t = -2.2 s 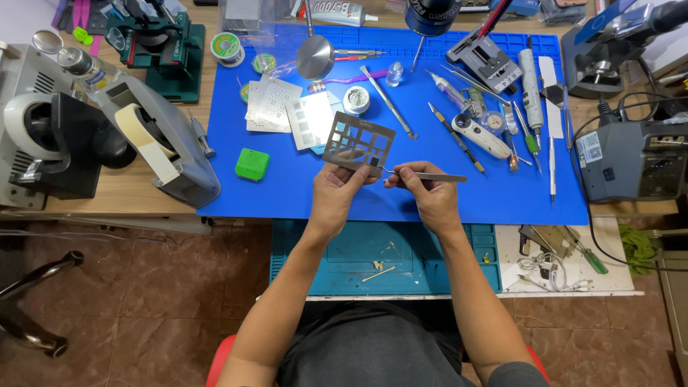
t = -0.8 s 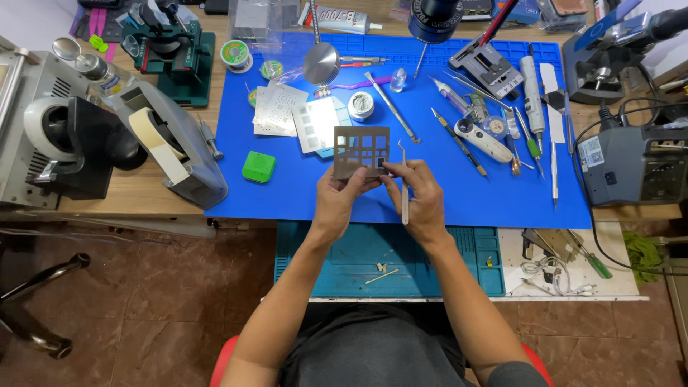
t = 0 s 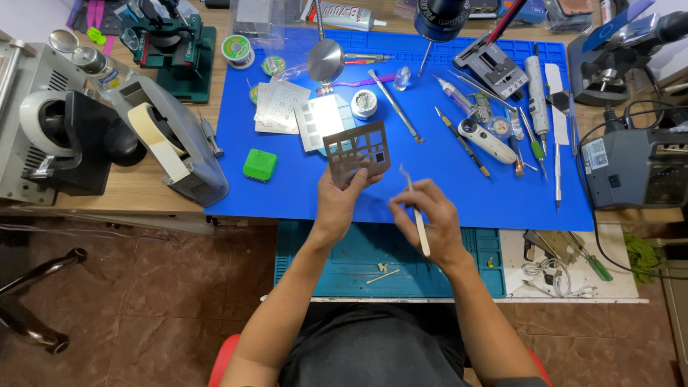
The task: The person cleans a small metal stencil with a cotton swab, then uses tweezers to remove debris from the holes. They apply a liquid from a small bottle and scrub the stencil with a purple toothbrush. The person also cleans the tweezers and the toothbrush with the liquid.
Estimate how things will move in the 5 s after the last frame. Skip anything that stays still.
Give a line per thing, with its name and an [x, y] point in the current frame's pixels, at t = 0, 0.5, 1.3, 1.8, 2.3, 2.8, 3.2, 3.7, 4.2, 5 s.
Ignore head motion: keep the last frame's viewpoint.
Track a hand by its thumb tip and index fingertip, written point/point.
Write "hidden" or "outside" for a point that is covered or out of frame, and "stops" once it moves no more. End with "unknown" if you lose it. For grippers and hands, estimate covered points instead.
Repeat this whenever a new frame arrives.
dark metal stencil: [357, 153] [365, 152] [375, 152] [374, 151] [373, 151] [374, 150] [378, 153] [389, 156] stops
curved metal tweezers: [417, 214] [399, 287] [438, 209] [423, 199] [421, 199] [422, 199] [420, 199] [437, 187] [427, 190] [426, 189]
left hand: [363, 170]/[360, 155] [361, 169]/[365, 164] [372, 179]/[367, 155] [372, 179]/[366, 155] [372, 176]/[365, 154] [374, 177]/[367, 154] [378, 179]/[371, 155] [379, 181]/[376, 165] [374, 177]/[377, 174] [378, 178]/[378, 174]
right hand: [389, 205]/[391, 202] [382, 273]/[387, 278] [416, 203]/[414, 191] [401, 193]/[400, 181] [398, 191]/[398, 181] [400, 191]/[401, 182] [398, 190]/[399, 179] [405, 183]/[408, 170] [395, 185]/[399, 173] [395, 184]/[398, 172]

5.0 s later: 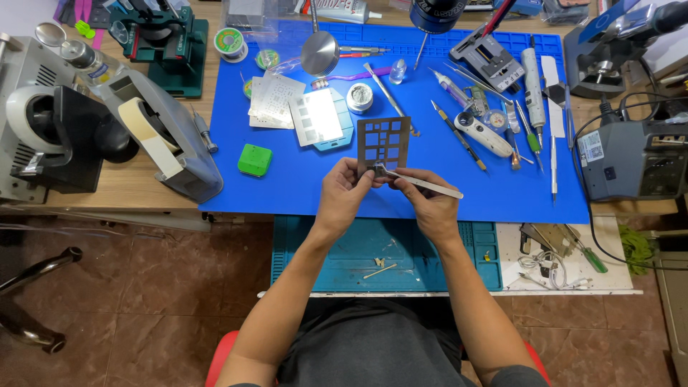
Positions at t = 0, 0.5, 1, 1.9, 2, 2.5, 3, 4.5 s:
dark metal stencil: [383, 146] [384, 148] [384, 146] [369, 140] [369, 141] [358, 143] [360, 144] [377, 223]
curved metal tweezers: [423, 183] [417, 185] [418, 183] [421, 186] [422, 186] [426, 178] [423, 178] [428, 199]
left hand: [374, 172]/[374, 168] [375, 173]/[375, 169] [376, 173]/[375, 169] [367, 168]/[366, 155] [368, 169]/[367, 155] [363, 168]/[360, 149] [365, 168]/[361, 146] [387, 206]/[390, 202]
right hand: [392, 178]/[394, 166] [388, 179]/[390, 169] [389, 179]/[392, 170] [396, 177]/[397, 169] [396, 177]/[398, 171] [397, 179]/[402, 170] [396, 178]/[399, 169] [410, 198]/[407, 173]

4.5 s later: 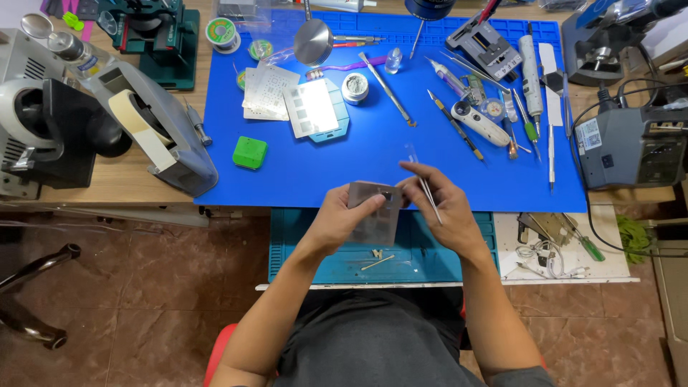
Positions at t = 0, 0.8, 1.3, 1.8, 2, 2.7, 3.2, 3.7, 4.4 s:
curved metal tweezers: [426, 189] [434, 192] [427, 191] [430, 192] [423, 193] [425, 193] [453, 191] [422, 201] [427, 200]
left hand: [385, 197]/[387, 192] [379, 192]/[383, 187] [379, 191]/[382, 187] [379, 191]/[382, 186] [377, 190]/[382, 186] [377, 190]/[382, 185] [366, 185]/[383, 186] [361, 189]/[382, 192] [372, 196]/[389, 196]
right hand: [407, 189]/[404, 163] [415, 185]/[414, 187] [408, 181]/[407, 186] [414, 182]/[412, 187] [408, 185]/[408, 189] [409, 185]/[407, 189] [446, 180]/[430, 193] [404, 192]/[398, 190] [396, 195]/[403, 194]

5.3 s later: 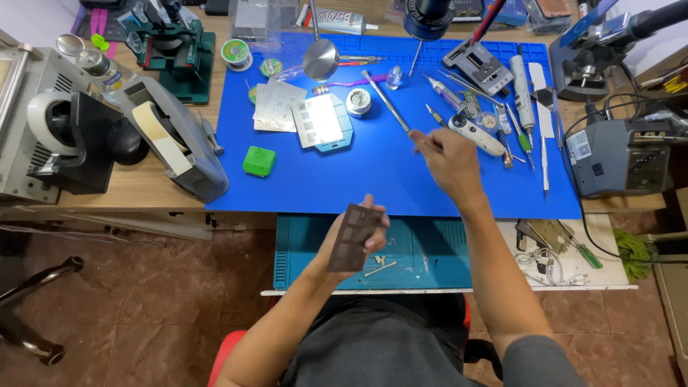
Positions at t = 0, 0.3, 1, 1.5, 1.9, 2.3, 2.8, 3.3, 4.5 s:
dark metal stencil: [354, 238] [373, 240] [383, 243] [385, 252] stops
curved metal tweezers: [428, 143] [430, 167] [434, 230] [427, 240] stops
small clear bottle: [393, 77] [399, 76] [410, 217] [408, 226] [404, 222] stops
left hand: [365, 200]/[384, 209] [364, 205]/[402, 215] [368, 205]/[398, 210] [374, 216]/[395, 215] [375, 218]/[395, 212] [381, 234]/[391, 211] [379, 224]/[389, 212] [376, 230]/[389, 213] [385, 234]/[392, 215]
right hand: [410, 132]/[427, 159] [387, 89]/[399, 69] [424, 213]/[412, 206] [431, 220]/[407, 217] [433, 216]/[402, 213] [434, 212]/[406, 209] [427, 210]/[410, 208] [424, 210]/[410, 208] [434, 217]/[404, 211]

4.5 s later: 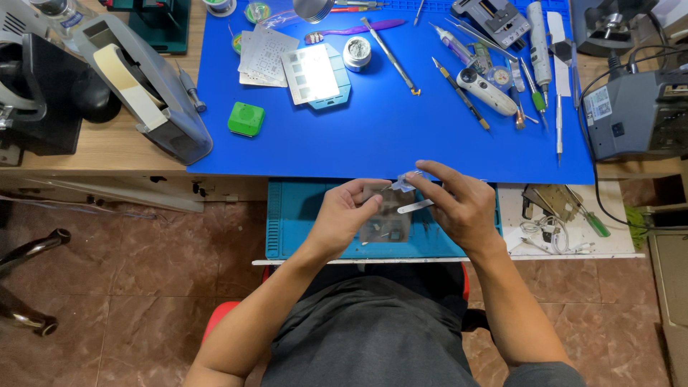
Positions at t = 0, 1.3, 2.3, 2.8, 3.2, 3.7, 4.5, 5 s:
curved metal tweezers: [428, 202] [431, 204] [433, 204] [428, 205] [428, 204] [431, 205] [430, 204] [448, 176]
small clear bottle: [410, 181] [414, 182] [415, 180] [412, 183] [410, 184] [415, 183] [413, 181] [427, 156]
left hand: [385, 199]/[392, 178] [386, 201]/[393, 182] [382, 192]/[391, 185] [382, 206]/[397, 178] [384, 210]/[397, 178] [384, 208]/[395, 178] [386, 208]/[399, 180] [374, 184]/[386, 181]
right hand: [439, 180]/[406, 173] [445, 181]/[409, 175] [437, 176]/[414, 172] [437, 181]/[408, 178] [435, 182]/[408, 179] [438, 183]/[410, 179] [441, 183]/[411, 175] [429, 170]/[435, 148]

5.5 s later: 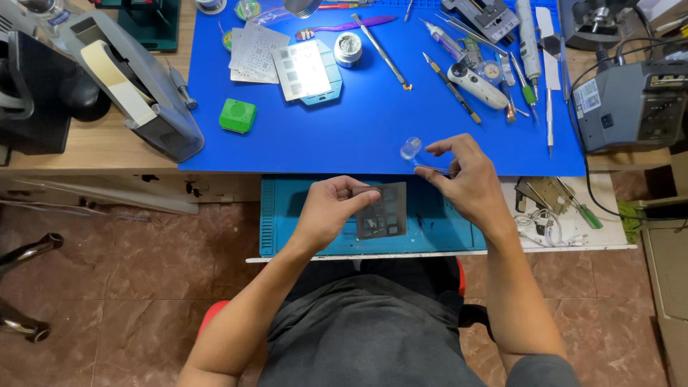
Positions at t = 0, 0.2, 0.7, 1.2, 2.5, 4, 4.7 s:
dark metal stencil: [381, 211] [374, 202] [383, 201] [378, 209] [368, 202] [370, 213] [372, 212]
curved metal tweezers: [439, 170] [431, 193] hidden hidden [407, 189] stops
purple toothbrush: [346, 26] [346, 26] [346, 26] [346, 26] [444, 107] [398, 187] [397, 196]
left hand: [375, 197]/[376, 188] [357, 183]/[364, 176] [367, 190]/[373, 182] [373, 192]/[374, 191] [362, 180]/[367, 177] [359, 206]/[373, 175] [361, 209]/[370, 180]
right hand: [421, 168]/[428, 149] [434, 201]/[430, 196] [403, 196]/[399, 194] [402, 206]/[402, 212] [477, 119]/[465, 113] [422, 194]/[420, 188] [419, 200]/[416, 194]

